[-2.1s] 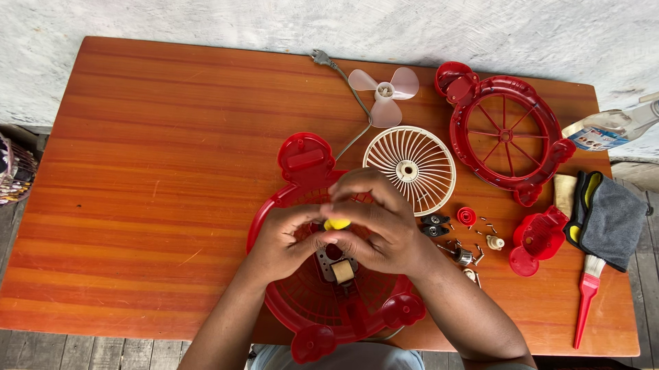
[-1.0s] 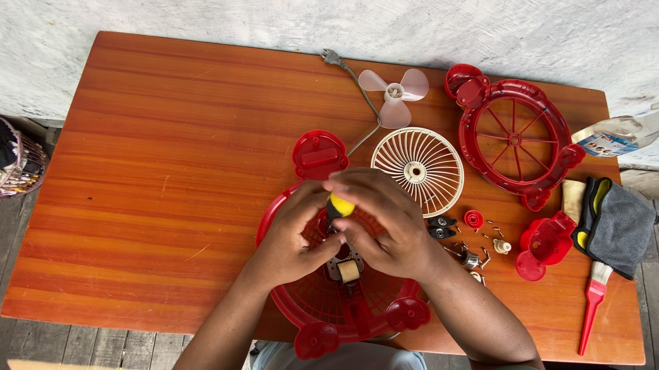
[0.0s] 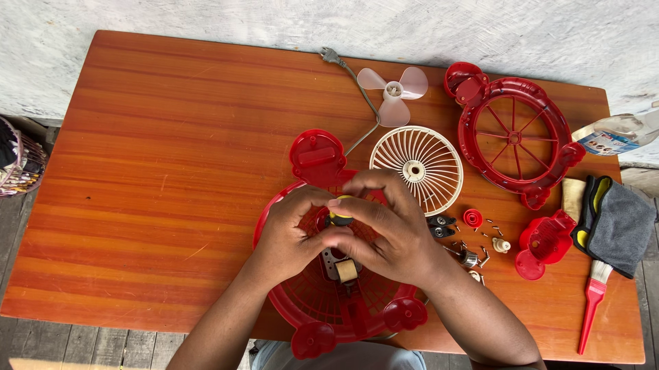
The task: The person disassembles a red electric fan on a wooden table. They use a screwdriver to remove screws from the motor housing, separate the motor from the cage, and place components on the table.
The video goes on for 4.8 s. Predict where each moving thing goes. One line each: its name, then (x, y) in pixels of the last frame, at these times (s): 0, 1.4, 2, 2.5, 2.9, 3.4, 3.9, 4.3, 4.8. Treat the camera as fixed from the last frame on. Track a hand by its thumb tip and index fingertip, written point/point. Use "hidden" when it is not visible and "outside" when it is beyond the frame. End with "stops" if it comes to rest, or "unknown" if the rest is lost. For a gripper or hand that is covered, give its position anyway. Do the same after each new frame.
yellow and black screwdriver: (341, 212) (378, 183) (371, 183) (358, 192) (353, 187) (346, 175) (348, 174) (344, 178) (351, 189)
left hand: (350, 235)/(339, 206) (342, 212)/(354, 199) (348, 212)/(356, 200) (347, 209)/(352, 202) (339, 211)/(358, 189) (347, 199)/(338, 182) (341, 190)/(347, 179) (338, 198)/(343, 194) (343, 201)/(341, 192)
right hand: (326, 245)/(327, 199) (360, 198)/(380, 154) (355, 195)/(370, 153) (348, 215)/(351, 175) (340, 208)/(365, 168) (348, 181)/(342, 150) (345, 188)/(343, 155) (341, 198)/(338, 157) (336, 208)/(333, 176)

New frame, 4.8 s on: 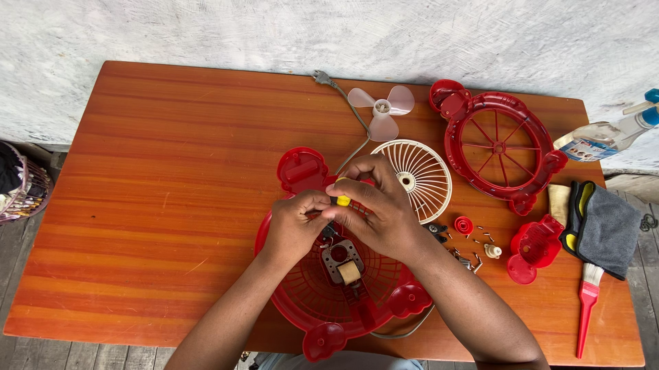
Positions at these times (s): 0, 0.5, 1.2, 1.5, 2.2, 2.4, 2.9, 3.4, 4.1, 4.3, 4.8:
yellow and black screwdriver: (341, 198) (341, 191) (350, 187) (351, 186) (355, 188) (348, 189) (199, 224) (200, 251) (247, 257) (252, 257) (249, 251)
red fan cage with motor: (339, 260) (339, 260) (339, 260) (339, 260) (339, 260) (339, 260) (339, 260) (330, 260) (326, 257) (332, 258) (339, 259)
left hand: (335, 210)/(333, 202) (338, 211)/(342, 189) (354, 208)/(343, 191) (348, 209)/(351, 189) (352, 207)/(350, 185) (356, 217)/(356, 197) (210, 228)/(202, 215) (190, 244)/(204, 236) (274, 251)/(263, 252) (276, 252)/(265, 254) (270, 247)/(255, 253)
right hand: (327, 216)/(323, 185) (347, 201)/(330, 182) (336, 204)/(356, 159) (343, 210)/(358, 164) (354, 206)/(352, 171) (354, 202)/(341, 163) (360, 215)/(344, 201) (335, 224)/(334, 223) (338, 226)/(333, 223) (338, 228)/(335, 224) (448, 240)/(447, 230)

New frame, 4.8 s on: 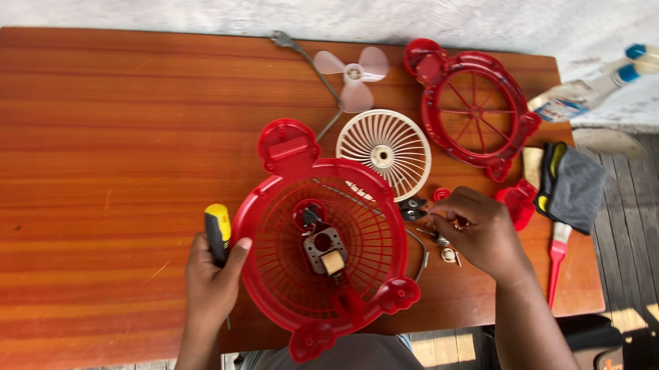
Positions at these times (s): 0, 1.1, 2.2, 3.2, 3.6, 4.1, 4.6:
yellow and black screwdriver: (220, 247) (211, 246) (275, 293) (220, 266) (233, 267) (236, 264) (235, 262)
red fan cage with motor: (321, 246) (313, 244) (285, 240) (327, 245) (328, 251) stops
left hand: (244, 240)/(227, 247) (234, 238)/(224, 242) (297, 310)/(291, 294) (242, 269)/(224, 263) (248, 264)/(233, 265) stops
right hand: (433, 218)/(432, 208) (446, 218)/(440, 209) (476, 247)/(480, 244) (459, 250)/(458, 239) (323, 232)/(316, 230) (313, 229)/(312, 226) (312, 231)/(312, 227)

